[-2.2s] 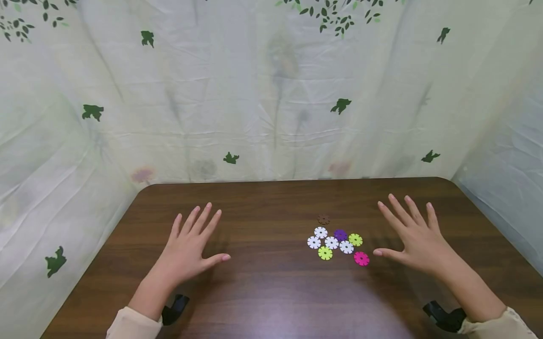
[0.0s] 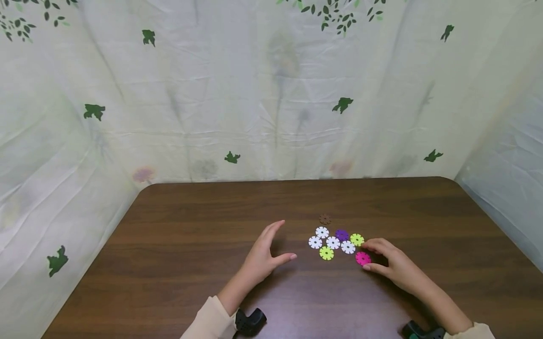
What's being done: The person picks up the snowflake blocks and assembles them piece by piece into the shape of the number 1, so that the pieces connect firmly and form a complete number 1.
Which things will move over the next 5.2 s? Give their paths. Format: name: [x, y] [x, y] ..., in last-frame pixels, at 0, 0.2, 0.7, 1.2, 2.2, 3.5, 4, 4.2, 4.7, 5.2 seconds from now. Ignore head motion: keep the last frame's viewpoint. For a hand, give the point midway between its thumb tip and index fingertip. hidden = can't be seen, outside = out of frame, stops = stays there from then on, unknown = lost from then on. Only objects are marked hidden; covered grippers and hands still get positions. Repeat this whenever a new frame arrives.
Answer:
pink snowflake block: [363, 258] [363, 258] [363, 258] [363, 258] [362, 254] [318, 217] [314, 221] stops
white snowflake block: [316, 242] [316, 242] [316, 242] [316, 242] [313, 231] [300, 224] [299, 226] stops
left hand: [282, 237] [287, 238] [300, 241] [306, 241] [307, 232] [294, 226] [295, 228] [296, 229] [298, 232] [297, 226]
right hand: [353, 255] [353, 256] [353, 256] [352, 257] [354, 250] [314, 219] [308, 223] [308, 224] [307, 227] [307, 222]

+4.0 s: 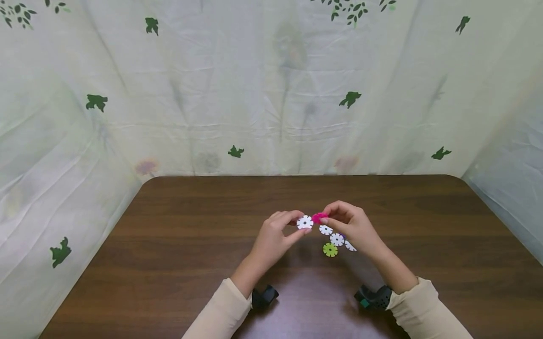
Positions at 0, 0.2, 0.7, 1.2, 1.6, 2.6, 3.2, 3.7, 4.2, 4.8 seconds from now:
pink snowflake block: [320, 218] [319, 219] [319, 222] [318, 221] [314, 224] [308, 223] stops
right hand: [313, 220] [313, 222] [313, 224] [312, 219] [310, 221] [338, 218] [351, 228] [352, 235] [354, 235] [353, 226]

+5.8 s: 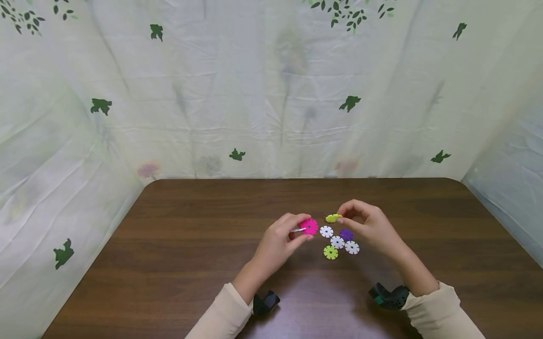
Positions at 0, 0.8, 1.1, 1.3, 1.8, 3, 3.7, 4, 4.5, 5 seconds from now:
pink snowflake block: [310, 227] [311, 229] [311, 230] [310, 231] [311, 232] [305, 235] [299, 234] stops
white snowflake block: [299, 230] [302, 230] [301, 232] [302, 232] [302, 234] [295, 240] stops
lime green snowflake block: [333, 218] [323, 226] [323, 228] [322, 229] [322, 230] [316, 230] [312, 231] stops
right hand: [330, 220] [322, 228] [321, 228] [321, 229] [320, 231] [313, 230] [318, 225] [337, 222] [347, 235] [344, 245]

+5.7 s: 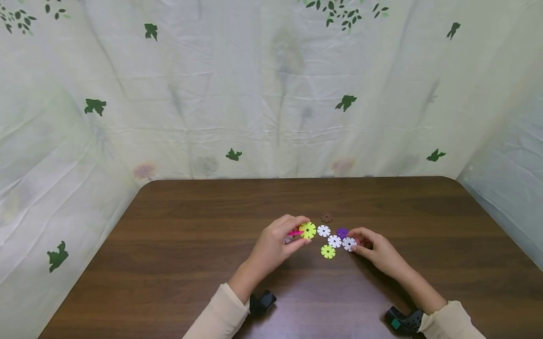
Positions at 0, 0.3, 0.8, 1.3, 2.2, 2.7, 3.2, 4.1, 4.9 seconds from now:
lime green snowflake block: [307, 230] [307, 230] [307, 229] [306, 229] [307, 230] [308, 231] [307, 230] [300, 237] [295, 232]
white snowflake block: [349, 244] [347, 239] [341, 220] [326, 220] [322, 226] [321, 228] [319, 228] [312, 234] [307, 228]
right hand: [341, 242] [342, 238] [336, 220] [322, 222] [315, 229] [314, 230] [313, 229] [308, 232] [332, 218]

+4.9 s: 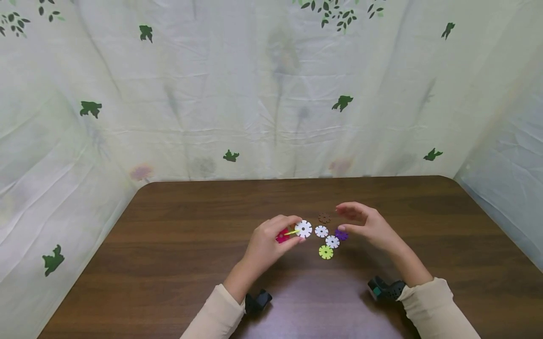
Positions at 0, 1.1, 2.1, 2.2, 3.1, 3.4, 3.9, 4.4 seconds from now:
purple snowflake block: [341, 234] [343, 232] [336, 218] [334, 220] [322, 228] [320, 231] stops
right hand: [329, 218] [333, 232] [330, 218] [328, 220] [316, 231] [316, 232] [315, 232] [312, 232]

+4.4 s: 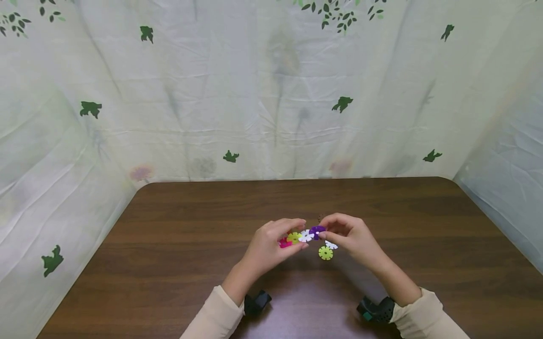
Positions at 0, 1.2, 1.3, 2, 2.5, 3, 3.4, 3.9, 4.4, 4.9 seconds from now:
lime green snowflake block: [294, 237] [287, 242] stops
white snowflake block: [305, 235] [297, 239] [296, 238] [294, 234] [293, 235] [293, 235] stops
purple snowflake block: [317, 232] [307, 236] [307, 235] [303, 232] [303, 231] [304, 232] stops
white snowflake block: [331, 245] [331, 245] [331, 245] [331, 245] [332, 241] [334, 231] [331, 223] [322, 229] [317, 233] [315, 234]
right hand: [312, 233] [312, 229] [315, 227] [321, 236] [324, 241] [326, 229] [326, 223] [318, 231] [315, 234] [312, 236]

